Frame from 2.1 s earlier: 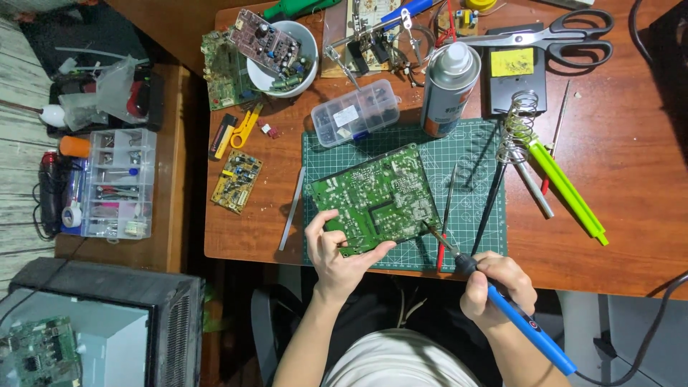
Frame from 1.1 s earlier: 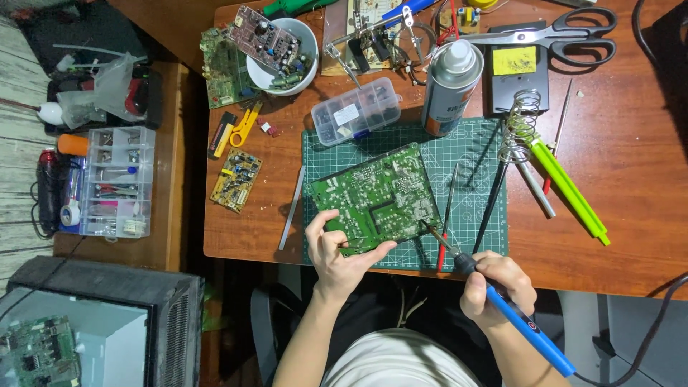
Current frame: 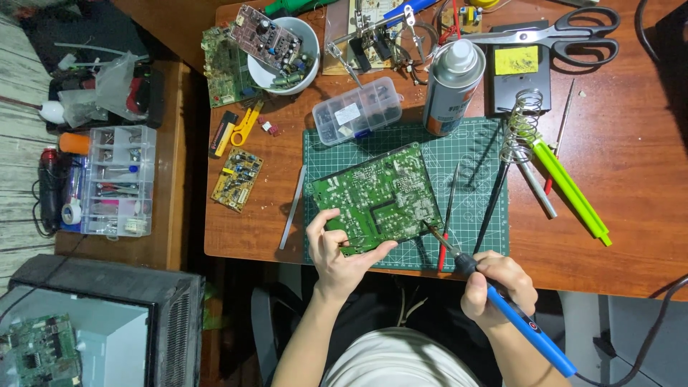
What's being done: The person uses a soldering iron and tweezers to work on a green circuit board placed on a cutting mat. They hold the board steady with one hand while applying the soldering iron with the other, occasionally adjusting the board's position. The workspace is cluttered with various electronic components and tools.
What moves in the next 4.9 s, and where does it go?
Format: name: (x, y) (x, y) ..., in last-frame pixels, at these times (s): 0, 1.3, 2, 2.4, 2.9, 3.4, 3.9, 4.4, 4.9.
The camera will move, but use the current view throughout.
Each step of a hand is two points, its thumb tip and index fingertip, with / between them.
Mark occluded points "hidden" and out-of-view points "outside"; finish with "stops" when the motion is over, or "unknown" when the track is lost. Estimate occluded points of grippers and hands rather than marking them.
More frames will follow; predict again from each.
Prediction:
blue soldering iron: (497, 298) (505, 297) (504, 295) (503, 294) (508, 298) (504, 298) (504, 298) (515, 298) (503, 298)
right hand: (477, 276)/(483, 272) (487, 276)/(490, 272) (487, 273)/(490, 271) (488, 272)/(491, 270) (488, 275)/(491, 273) (486, 273)/(489, 273) (486, 274)/(488, 272) (497, 277)/(504, 275) (486, 276)/(490, 272)

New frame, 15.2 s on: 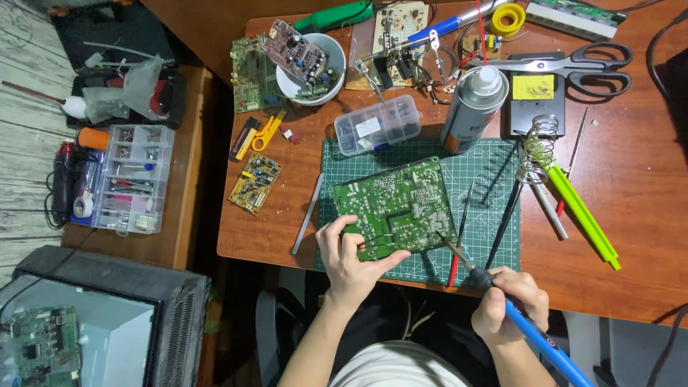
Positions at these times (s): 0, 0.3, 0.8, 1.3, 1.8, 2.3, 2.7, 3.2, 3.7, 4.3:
large green circuit board: (394, 209) (397, 208) (396, 212) (396, 211) (372, 193) (375, 178) (365, 170) (357, 180) (357, 180) (372, 192)
blue soldering iron: (512, 311) (516, 306) (542, 304) (519, 279) (515, 274) (512, 276) (497, 277) (484, 279) (489, 277) (492, 274)
black tweezers: (373, 242) (371, 235) (356, 233) (345, 230) (337, 230) (337, 213) (334, 213) (382, 115) (377, 118) (383, 191)
small clear plastic compartment box: (377, 125) (377, 125) (377, 125) (377, 125) (377, 125) (377, 125) (377, 125) (381, 121) (379, 134) (381, 139)
left hand: (409, 251)/(359, 245) (407, 249)/(359, 243) (402, 247)/(353, 229) (389, 243)/(353, 242) (375, 229)/(343, 235) (371, 217)/(339, 220) (368, 215)/(334, 221) (402, 152)/(368, 119) (401, 159)/(367, 131) (401, 250)/(373, 197)
right hand: (498, 291)/(505, 285) (504, 288)/(512, 281) (527, 283)/(535, 275) (502, 267)/(515, 252) (498, 266)/(512, 251) (495, 264)/(510, 253) (476, 262)/(491, 252) (468, 267)/(484, 256) (472, 266)/(487, 255) (476, 263)/(490, 254)

